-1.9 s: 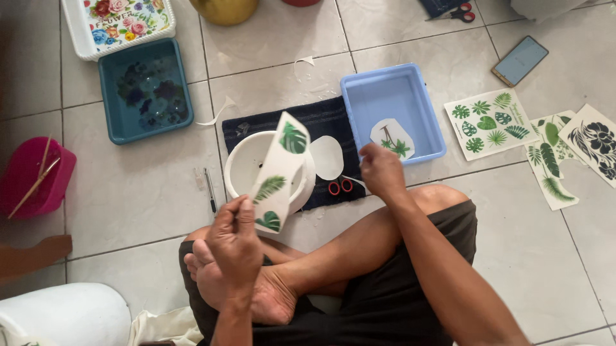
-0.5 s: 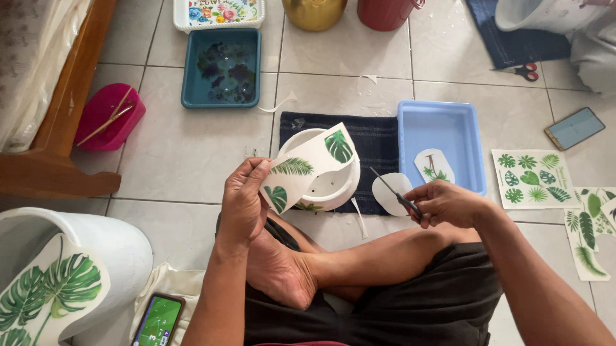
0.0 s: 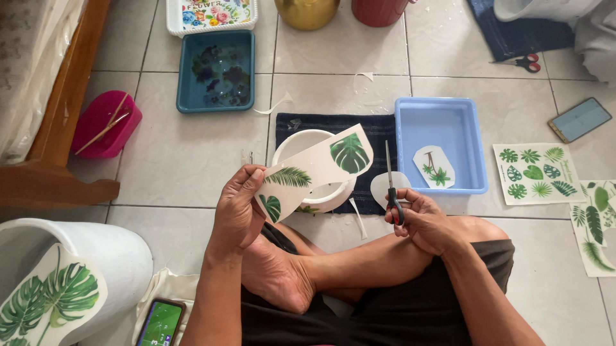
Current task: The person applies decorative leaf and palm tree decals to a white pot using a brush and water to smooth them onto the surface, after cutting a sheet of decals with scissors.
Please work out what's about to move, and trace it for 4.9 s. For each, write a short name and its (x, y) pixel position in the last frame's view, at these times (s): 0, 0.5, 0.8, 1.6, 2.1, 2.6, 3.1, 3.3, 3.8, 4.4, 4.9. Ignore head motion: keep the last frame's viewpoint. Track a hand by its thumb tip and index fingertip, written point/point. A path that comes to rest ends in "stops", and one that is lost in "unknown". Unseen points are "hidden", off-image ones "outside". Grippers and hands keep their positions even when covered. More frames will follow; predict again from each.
wavy-edged decal strip with fern and leaves: (313, 170) (315, 172) (300, 148) (315, 161) (319, 163) (310, 165) (305, 165) (306, 164) (301, 162) (198, 175) (198, 175)
red and black scissors: (392, 190) (381, 192) (366, 199) stops
left hand: (258, 174)/(264, 174) (264, 174)/(270, 175) (268, 171)/(270, 171) (361, 186)/(352, 183) (365, 185)/(357, 180) (368, 184)/(353, 171) (369, 185)/(352, 168) (370, 186)/(353, 170) (355, 183)/(342, 172) (189, 210)/(192, 207) (207, 208)/(205, 207)
right hand: (393, 210)/(388, 197) (380, 204)/(383, 199) (376, 202)/(378, 193) (366, 190)/(362, 189) (367, 192)/(363, 192) (363, 191)/(364, 187) (364, 193)/(364, 186) (365, 194)/(364, 186) (364, 194)/(364, 186) (368, 194)/(365, 189) (370, 197)/(368, 190)

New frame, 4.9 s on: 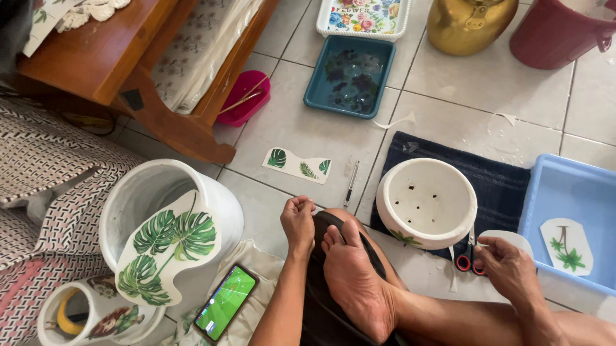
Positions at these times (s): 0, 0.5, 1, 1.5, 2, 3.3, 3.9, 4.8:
left hand: (309, 201)/(307, 200) (313, 200)/(312, 199) (314, 202)/(312, 200) (318, 201)/(316, 200) (317, 202)/(315, 201) (341, 182)/(340, 176) (312, 201)/(311, 199) (316, 200)/(312, 200)
right hand: (480, 250)/(477, 241) (475, 248)/(471, 242) (474, 248)/(471, 242) (473, 248)/(471, 242) (472, 248)/(471, 242) (466, 240)/(467, 229) (470, 245)/(468, 236) (469, 249)/(469, 239)

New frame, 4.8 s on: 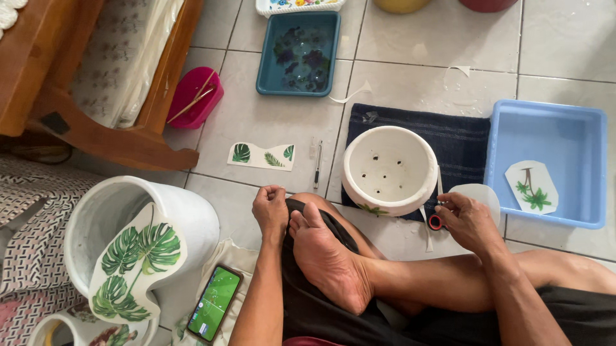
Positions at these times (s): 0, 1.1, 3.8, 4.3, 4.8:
right hand: (438, 211)/(438, 200) (444, 206)/(447, 192) outside outside outside

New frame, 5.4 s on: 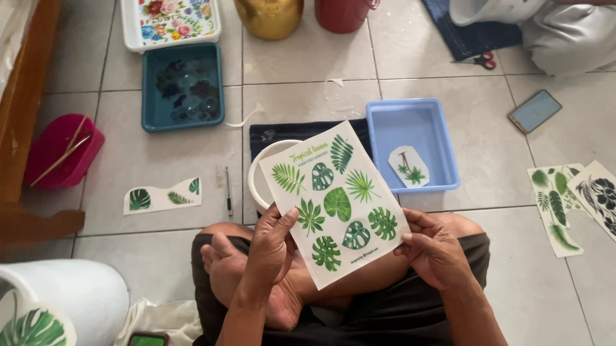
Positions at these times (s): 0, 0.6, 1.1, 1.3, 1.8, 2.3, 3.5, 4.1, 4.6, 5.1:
red and black scissors: (347, 190) (347, 190) (347, 190) (347, 190) (346, 192) (374, 228) (335, 236) (338, 235) (336, 241) (342, 242)
tropical leaves decal sheet: (336, 204) (316, 236) (219, 191) (221, 180) (240, 177) (234, 154) (269, 171) (285, 180) (292, 186) (294, 190)
left hand: (295, 209)/(301, 190) (245, 247)/(265, 227) (186, 231)/(181, 206) (188, 223)/(182, 199) (202, 219)/(196, 195) (194, 203)/(188, 178) (222, 214)/(220, 191) (240, 221)/(238, 199) (247, 227)/(246, 206) (253, 230)/(253, 212)
right hand: (404, 235)/(397, 212) (377, 200)/(362, 189) (372, 203)/(366, 193) (347, 208)/(348, 197) (351, 212)/(352, 200) (377, 248)/(371, 236) (346, 274)/(339, 248) (347, 271)/(340, 245) (351, 276)/(341, 250) (346, 269)/(348, 256)

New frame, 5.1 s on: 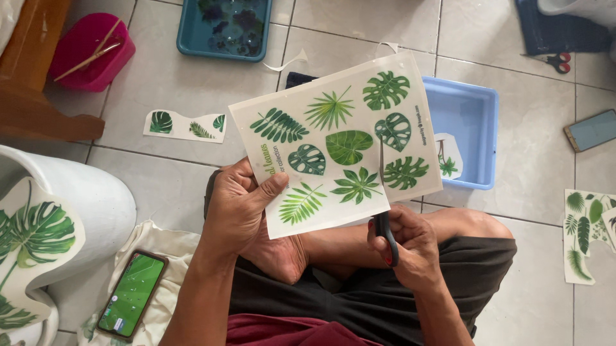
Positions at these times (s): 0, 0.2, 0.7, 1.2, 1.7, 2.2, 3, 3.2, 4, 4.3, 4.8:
red and black scissors: (382, 211) (380, 214) (375, 221) (367, 219) (376, 232) (353, 237) (331, 212) (335, 213) (350, 225) (348, 228) (352, 224)
tropical leaves decal sheet: (339, 145) (342, 146) (346, 157) (342, 164) (361, 172) (335, 157) (342, 179) (341, 180) (348, 187) (347, 188) (349, 200)
left hand: (288, 176)/(289, 159) (291, 179)/(292, 163) (294, 186)/(296, 170) (294, 186)/(295, 173) (305, 192)/(304, 181) (290, 178)/(289, 166) (295, 196)/(299, 183) (296, 200)/(302, 186) (296, 204)/(300, 193) (295, 205)/(301, 193) (296, 215)/(306, 203)
right hand: (373, 240)/(375, 229) (370, 238)/(377, 230) (376, 239)/(378, 225) (378, 239)/(395, 236) (386, 255)/(401, 270) (383, 269)/(386, 227) (389, 249)/(375, 212) (385, 245)/(373, 233) (385, 261)/(383, 255) (381, 263)/(379, 252) (389, 261)/(380, 252)

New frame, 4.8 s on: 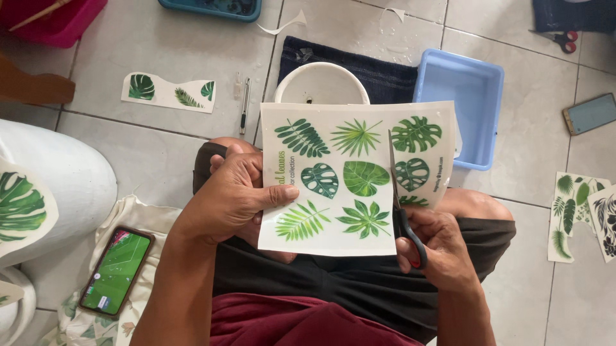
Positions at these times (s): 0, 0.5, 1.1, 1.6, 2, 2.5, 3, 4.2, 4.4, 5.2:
red and black scissors: (398, 209) (401, 211) (403, 211) (412, 232) (403, 143) (400, 132) hidden (600, 287) (551, 281) (461, 285)
tropical leaves decal sheet: (357, 178) (360, 185) (359, 189) (362, 196) (365, 199) (365, 188) (346, 190) (581, 230) (529, 232) (522, 240)
decal strip with three monstera leaves: hidden hidden hidden hidden hidden hidden (391, 153) (363, 163) (362, 160) (430, 153)
left hand: (299, 193)/(309, 180) (301, 196)/(311, 184) (305, 205)/(314, 190) (326, 208)/(325, 204) (328, 223)/(331, 217) (340, 209)/(347, 197) (330, 204)/(334, 196) (373, 185)/(374, 147) (358, 178)/(367, 142) (438, 176)/(446, 113)
right hand: (397, 243)/(385, 233) (401, 244)/(399, 250) (402, 242)/(387, 233) (384, 234)/(378, 220) (399, 226)/(388, 208) (385, 218)/(385, 207) (367, 205)/(366, 193) (562, 270)/(579, 285) (526, 266)/(532, 271) (456, 282)/(460, 280)

